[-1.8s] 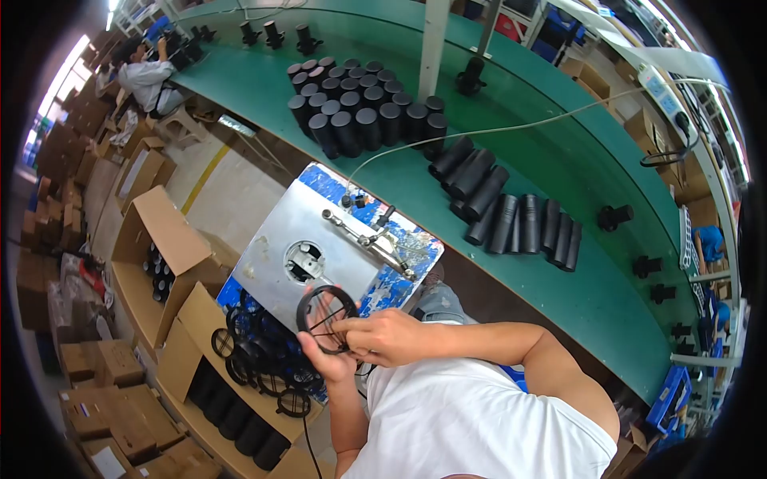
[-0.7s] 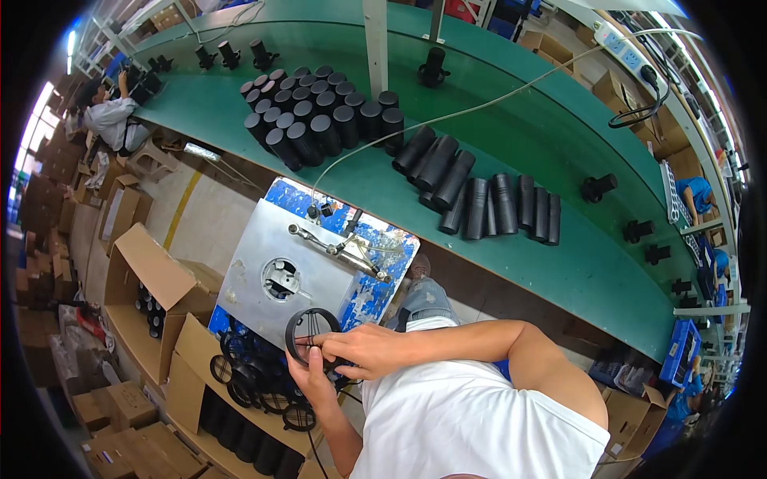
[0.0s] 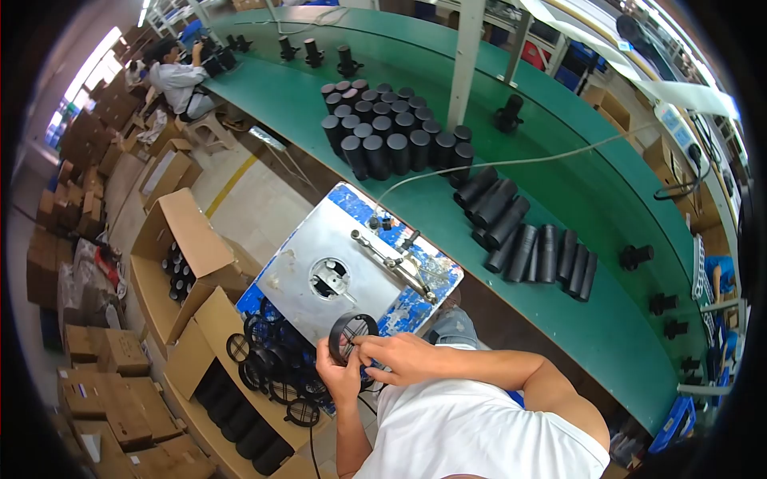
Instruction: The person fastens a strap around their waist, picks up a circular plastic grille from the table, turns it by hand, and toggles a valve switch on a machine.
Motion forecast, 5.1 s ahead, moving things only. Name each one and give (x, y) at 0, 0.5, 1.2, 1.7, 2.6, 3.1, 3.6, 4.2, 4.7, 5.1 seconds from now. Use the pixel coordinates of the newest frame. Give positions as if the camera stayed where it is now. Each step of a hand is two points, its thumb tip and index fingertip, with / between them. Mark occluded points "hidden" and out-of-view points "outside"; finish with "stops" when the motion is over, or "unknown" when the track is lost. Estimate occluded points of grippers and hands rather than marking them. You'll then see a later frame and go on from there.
black circular plastic grille: (354, 340) (350, 348) (358, 340) (358, 339) (358, 341) (371, 326) (369, 330) (371, 337) (371, 334) (334, 342)
left hand: (358, 346)/(343, 339) (349, 348)/(338, 342) (347, 340)/(345, 332) (359, 343)/(348, 332) (358, 347)/(350, 340) (371, 333)/(360, 325) (370, 334)/(358, 323) (369, 346)/(358, 323) (369, 338)/(350, 323) (375, 352)/(305, 337)
right hand: (373, 373)/(376, 361) (379, 384)/(374, 365) (376, 369)/(377, 353) (370, 358)/(373, 350) (380, 334)/(377, 304) (377, 327)/(375, 308) (377, 330)/(370, 309) (379, 338)/(373, 317) (379, 339)/(372, 308) (385, 358)/(374, 334)

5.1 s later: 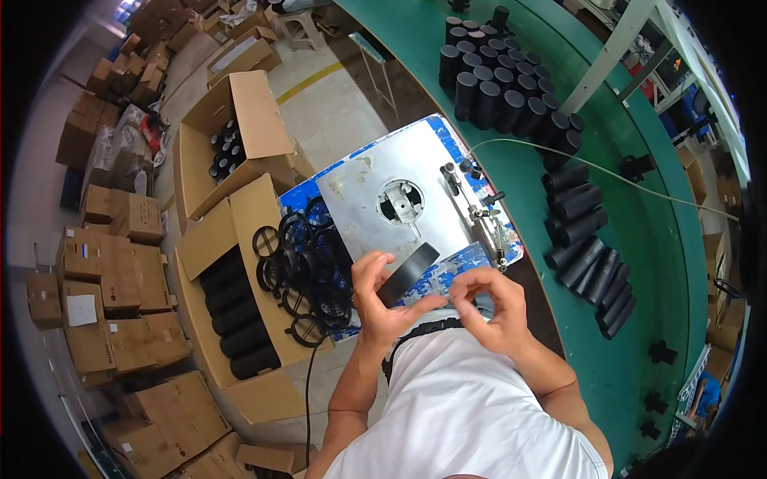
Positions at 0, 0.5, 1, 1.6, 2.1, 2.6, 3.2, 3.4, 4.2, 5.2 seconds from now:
black circular plastic grille: (407, 274) (420, 293) (461, 321) (460, 324) (456, 315) (455, 310) (453, 309) (453, 309) (454, 306) (463, 300)
left hand: (443, 301)/(381, 257) (431, 339)/(378, 268) (380, 293)/(458, 283) (418, 315)/(469, 296) (423, 311)/(455, 279) (424, 312)/(445, 274) (424, 309)/(442, 269) (425, 308)/(442, 270) (411, 301)/(445, 271) (406, 265)/(418, 281)
right hand: (457, 312)/(458, 282) (446, 344)/(442, 319) (455, 322)/(452, 312) (443, 323)/(438, 308) (439, 319)/(438, 302) (442, 321)/(441, 302) (443, 319)/(440, 301) (442, 315)/(439, 300) (447, 314)/(447, 290) (475, 295)/(476, 275)

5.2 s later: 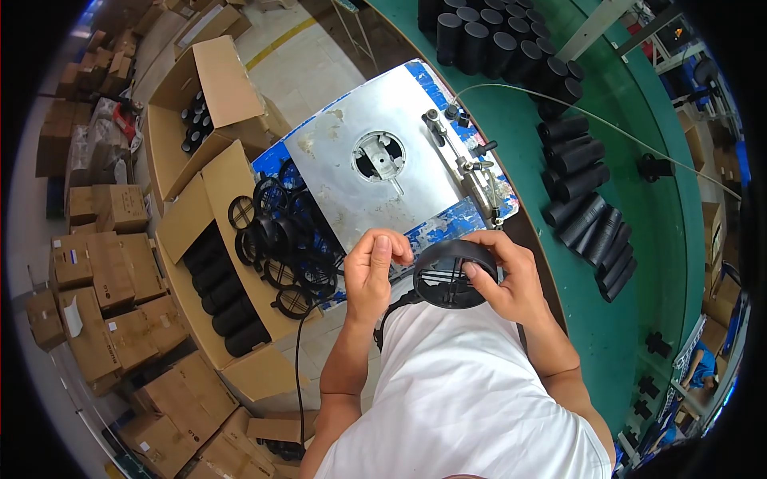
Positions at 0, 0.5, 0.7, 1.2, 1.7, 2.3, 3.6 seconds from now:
black circular plastic grille: (454, 274) (444, 271) (443, 272) (438, 276) (440, 272) (449, 243) (437, 247)
left hand: (382, 236)/(399, 253) (383, 233)/(382, 228) (388, 237)/(388, 231) (365, 230)/(387, 246) (375, 236)/(401, 240) (424, 263)/(426, 264) (423, 244)/(429, 232)
right hand: (468, 268)/(469, 243) (456, 268)/(456, 241) (455, 268)/(455, 242) (448, 275)/(450, 247) (451, 269)/(454, 241) (466, 246)/(467, 205) (441, 258)/(442, 225)

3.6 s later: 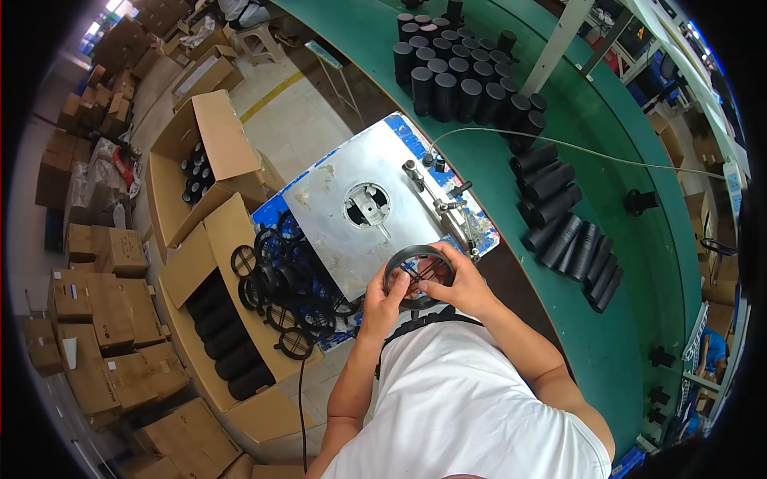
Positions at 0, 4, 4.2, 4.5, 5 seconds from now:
black circular plastic grille: (419, 277) hidden (415, 284) (415, 280) (410, 290)

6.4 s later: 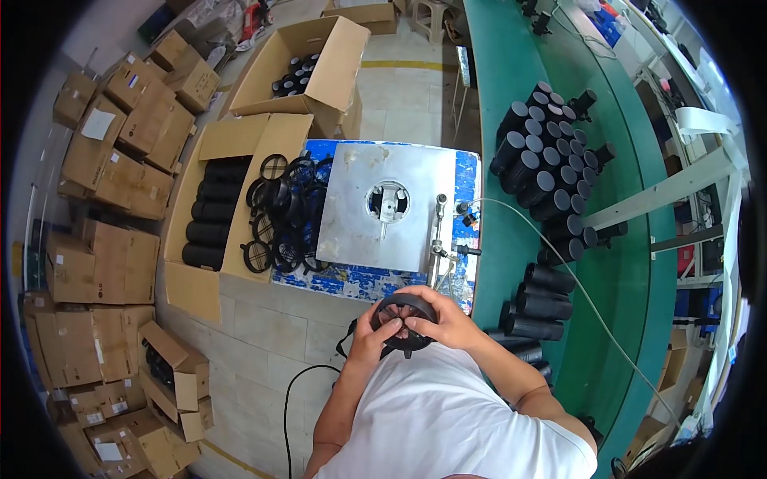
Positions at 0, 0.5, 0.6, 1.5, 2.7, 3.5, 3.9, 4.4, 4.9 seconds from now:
black circular plastic grille: (404, 322) (396, 325) (397, 325) (389, 319) stops
left hand: (396, 321)/(399, 308) (389, 320)/(393, 309) (390, 320)/(394, 312) (380, 313)/(383, 308) stops
right hand: (410, 322)/(400, 296) (422, 311)/(414, 300) (429, 305)/(425, 300) (441, 253)/(441, 242) (440, 252)/(442, 244) (438, 253)/(438, 243) (439, 252)/(438, 243) (437, 251)/(439, 244) (434, 252)/(444, 244)

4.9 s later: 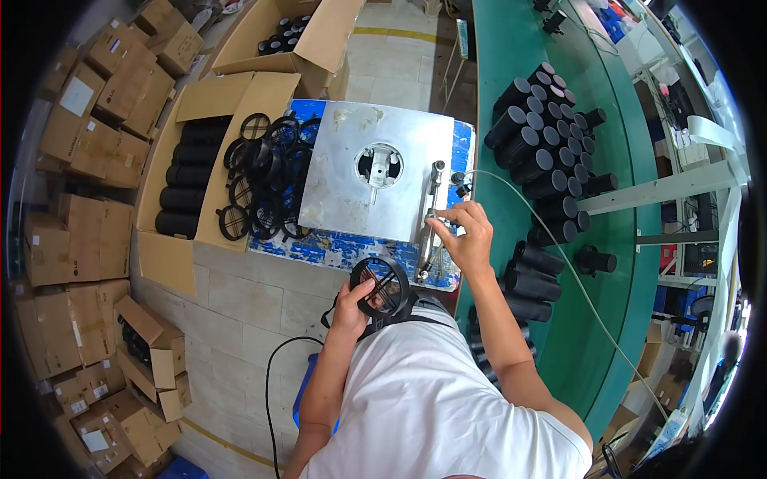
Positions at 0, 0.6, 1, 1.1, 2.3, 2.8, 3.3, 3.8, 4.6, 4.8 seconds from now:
right hand: (433, 221)/(444, 213) (434, 218)/(444, 219) (433, 218)/(443, 218) (434, 219)/(443, 218) (435, 219)/(440, 213) (437, 221)/(435, 211) (435, 221)/(436, 211) (479, 212)/(480, 209) (479, 216)/(479, 223) (484, 219)/(483, 219)

